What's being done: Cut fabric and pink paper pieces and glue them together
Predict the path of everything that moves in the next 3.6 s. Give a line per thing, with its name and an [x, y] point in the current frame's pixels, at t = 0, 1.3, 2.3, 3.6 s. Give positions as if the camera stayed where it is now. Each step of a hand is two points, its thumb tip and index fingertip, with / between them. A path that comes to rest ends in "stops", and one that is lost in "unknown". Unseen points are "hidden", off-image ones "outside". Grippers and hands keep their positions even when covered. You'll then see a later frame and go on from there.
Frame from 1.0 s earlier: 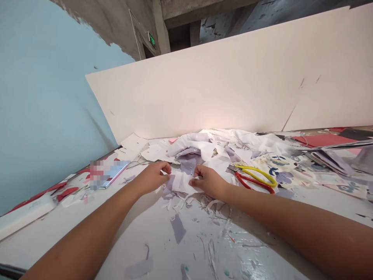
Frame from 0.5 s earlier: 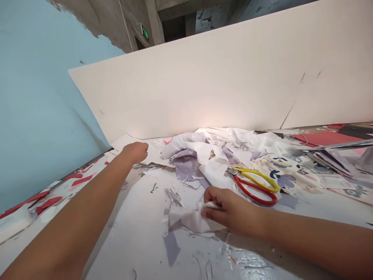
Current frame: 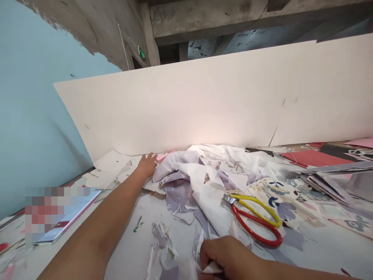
small white fabric piece: [201, 263] outside stops
pink paper sheet: [161, 157] [173, 192] [201, 216] [196, 201]
left hand: [154, 169]/[158, 167] [151, 200]/[146, 194] [169, 270]/[161, 259] [167, 259]/[163, 265]
right hand: outside/[202, 274] [193, 216]/[191, 199] [221, 229]/[219, 208] [231, 208]/[228, 206]

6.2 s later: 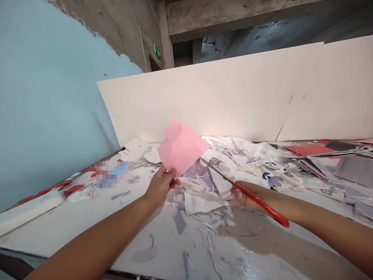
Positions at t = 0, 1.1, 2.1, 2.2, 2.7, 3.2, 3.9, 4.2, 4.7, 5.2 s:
pink paper sheet: [182, 149] [192, 154] stops
left hand: [177, 168]/[176, 169] [184, 176]/[186, 179] [185, 177]/[186, 178] [185, 177]/[186, 179] [185, 177]/[185, 178] [185, 177]/[186, 179] stops

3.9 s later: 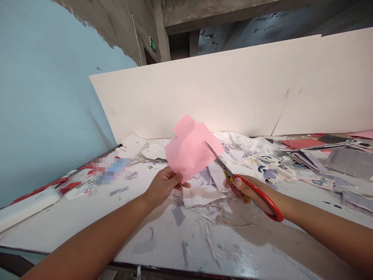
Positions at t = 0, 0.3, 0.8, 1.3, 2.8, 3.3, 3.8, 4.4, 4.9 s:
small white fabric piece: [202, 196] [202, 196] [202, 196] [202, 196] [202, 196] [202, 196] [202, 196] [202, 196] [178, 175]
pink paper sheet: [192, 148] [191, 146] [190, 145] [191, 147] [194, 156] [207, 166] [208, 175] [212, 172] [213, 172]
red and yellow scissors: [238, 181] [238, 181] [237, 180] [236, 181] hidden [242, 160] [239, 159] [241, 162] [242, 164]
left hand: [184, 173]/[185, 174] [183, 172]/[184, 175] [183, 172]/[183, 176] [183, 174]/[185, 174] [184, 174]/[183, 171] [191, 181]/[190, 180] [184, 180]/[190, 177] [186, 185]/[186, 189] [170, 164]/[167, 166]

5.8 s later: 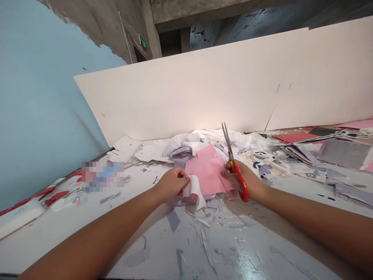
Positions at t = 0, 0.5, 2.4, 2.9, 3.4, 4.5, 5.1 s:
small white fabric piece: [195, 191] [210, 169] [201, 184] stops
pink paper sheet: [209, 170] hidden [203, 167] stops
left hand: [189, 179]/[185, 181] [202, 161]/[198, 160] [186, 178]/[181, 175] [186, 177]/[180, 175] stops

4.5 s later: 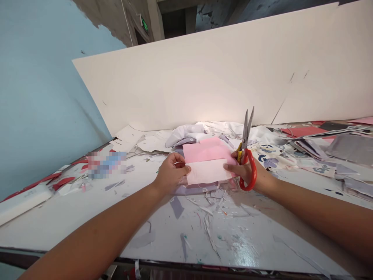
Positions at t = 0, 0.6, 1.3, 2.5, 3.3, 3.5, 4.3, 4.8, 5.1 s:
small white fabric piece: [209, 172] [208, 172] [208, 170] [208, 170] [225, 185] [223, 188] [225, 185] stops
pink paper sheet: [208, 155] [208, 155] [208, 151] [208, 151] [199, 174] [199, 180] [184, 138] [172, 132] [176, 134]
red and yellow scissors: [245, 154] [245, 154] [248, 153] [249, 153] [232, 141] [223, 144] [233, 158] [242, 170] [230, 163]
left hand: [191, 168]/[183, 163] [191, 168]/[183, 162] [190, 164]/[182, 162] [190, 166]/[183, 162] [182, 156]/[187, 164] [191, 174]/[195, 171] [171, 144]/[169, 140] [163, 140]/[158, 140] [169, 144]/[164, 143]
right hand: [225, 167]/[232, 158] [224, 167]/[234, 160] [227, 164]/[235, 158] [227, 162]/[238, 156] [231, 163]/[227, 153] [226, 163]/[219, 155] unknown

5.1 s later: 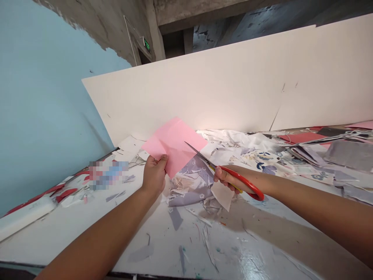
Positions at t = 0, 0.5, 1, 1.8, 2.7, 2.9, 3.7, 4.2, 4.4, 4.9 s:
small white fabric piece: [223, 194] [223, 195] [222, 195] [222, 196] [222, 196] [222, 196] [221, 198] [221, 199] [221, 200] [224, 204]
red and yellow scissors: [224, 173] [223, 172] [222, 174] [222, 175] [221, 175] [221, 175] [220, 176] [220, 176] [220, 178] [218, 183]
left hand: [167, 154]/[163, 154] [168, 155]/[163, 154] [167, 155]/[163, 154] [168, 156]/[164, 154] [168, 156]/[165, 155] [168, 156]/[165, 154] [168, 155]/[163, 154] [162, 151]/[170, 152] [171, 157]/[171, 150] [172, 160]/[171, 154]
right hand: [215, 169]/[220, 186] [216, 169]/[218, 185] [214, 175]/[221, 188] [216, 174]/[216, 188] [214, 171]/[216, 188] [214, 170]/[216, 188] [213, 171]/[222, 191] [209, 176]/[223, 192] [208, 181]/[221, 192] [210, 193]/[226, 197]

